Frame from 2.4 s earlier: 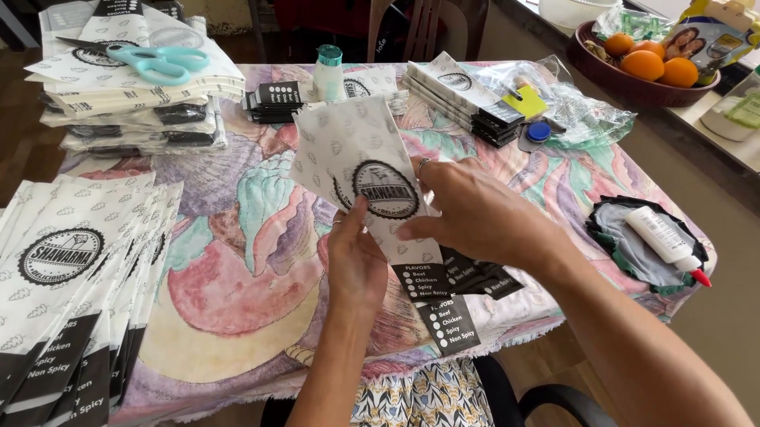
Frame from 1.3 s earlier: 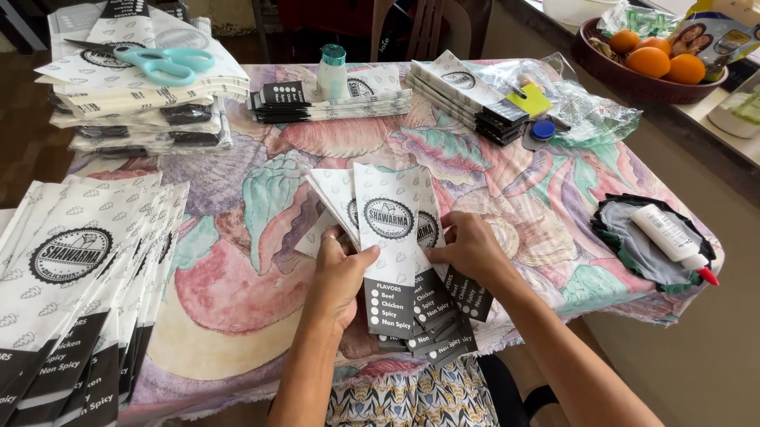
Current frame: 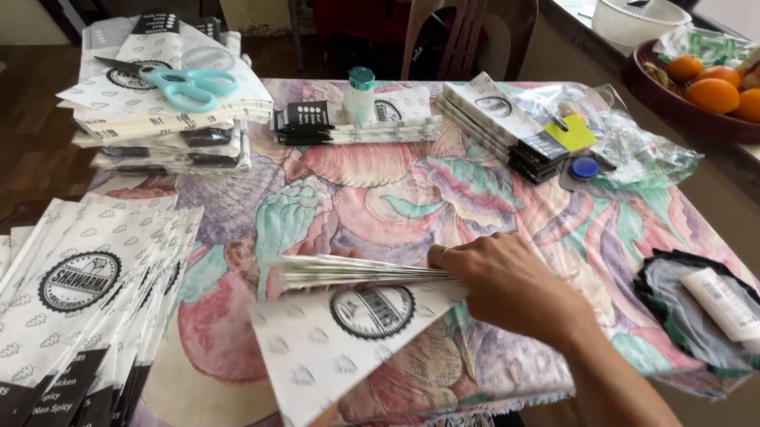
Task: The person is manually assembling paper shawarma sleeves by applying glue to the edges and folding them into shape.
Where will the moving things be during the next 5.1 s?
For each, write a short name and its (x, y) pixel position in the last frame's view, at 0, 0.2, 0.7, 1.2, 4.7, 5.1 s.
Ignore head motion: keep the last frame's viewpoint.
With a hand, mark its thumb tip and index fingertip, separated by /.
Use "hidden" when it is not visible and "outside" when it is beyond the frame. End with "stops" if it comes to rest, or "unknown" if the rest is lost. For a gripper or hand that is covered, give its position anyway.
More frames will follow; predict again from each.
bunch of folded white-and-black shawarma sleeves: (386, 297) (384, 297) (378, 286) (401, 305) (418, 323) (416, 323)
left hand: (302, 283)/(301, 262) (285, 287)/(292, 263) (325, 330)/(243, 254) (356, 321)/(330, 261) (286, 353)/(294, 309) (285, 339)/(302, 334)
right hand: (488, 272)/(434, 262) (488, 268)/(426, 245) (481, 270)/(433, 256) (517, 304)/(509, 290) (535, 293)/(536, 283) (541, 287)/(539, 281)

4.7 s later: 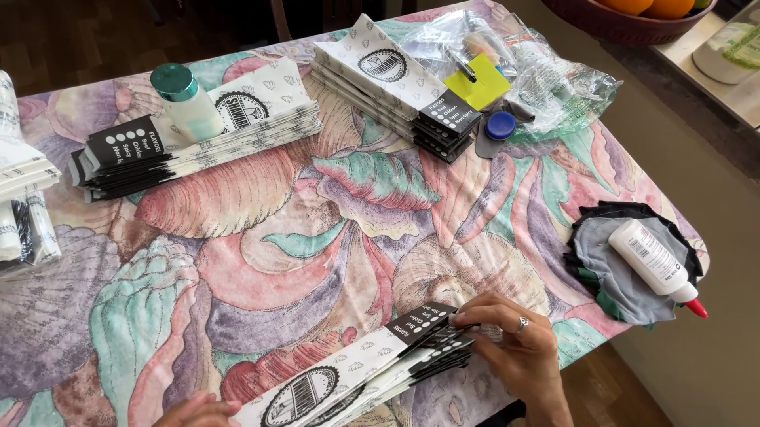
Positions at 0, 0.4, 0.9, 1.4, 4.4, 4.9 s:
bunch of folded white-and-black shawarma sleeves: (344, 380) (342, 379) (342, 377) (340, 377) (365, 393) (375, 405)
left hand: outside/(205, 384) (203, 425)/(226, 404) (212, 423)/(231, 406) outside/(235, 406) unknown
right hand: (461, 330)/(459, 320) (466, 325)/(461, 322) (468, 357)/(469, 353) (462, 344)/(466, 330) (442, 375)/(453, 299) (458, 376)/(452, 349)

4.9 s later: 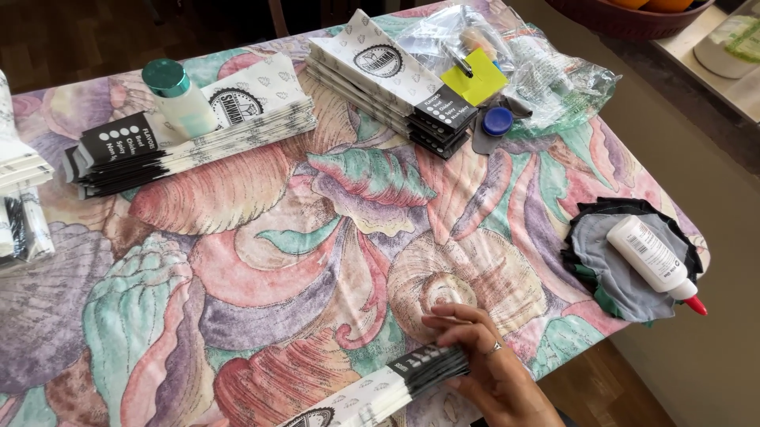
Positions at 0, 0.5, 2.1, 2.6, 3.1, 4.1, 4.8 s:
bunch of folded white-and-black shawarma sleeves: (362, 401) outside outside outside outside (336, 265) (385, 63)
right hand: (447, 373)/(440, 346) (533, 407)/(625, 341) outside outside outside/(484, 383) (429, 263)/(433, 252) (431, 84)/(440, 86)

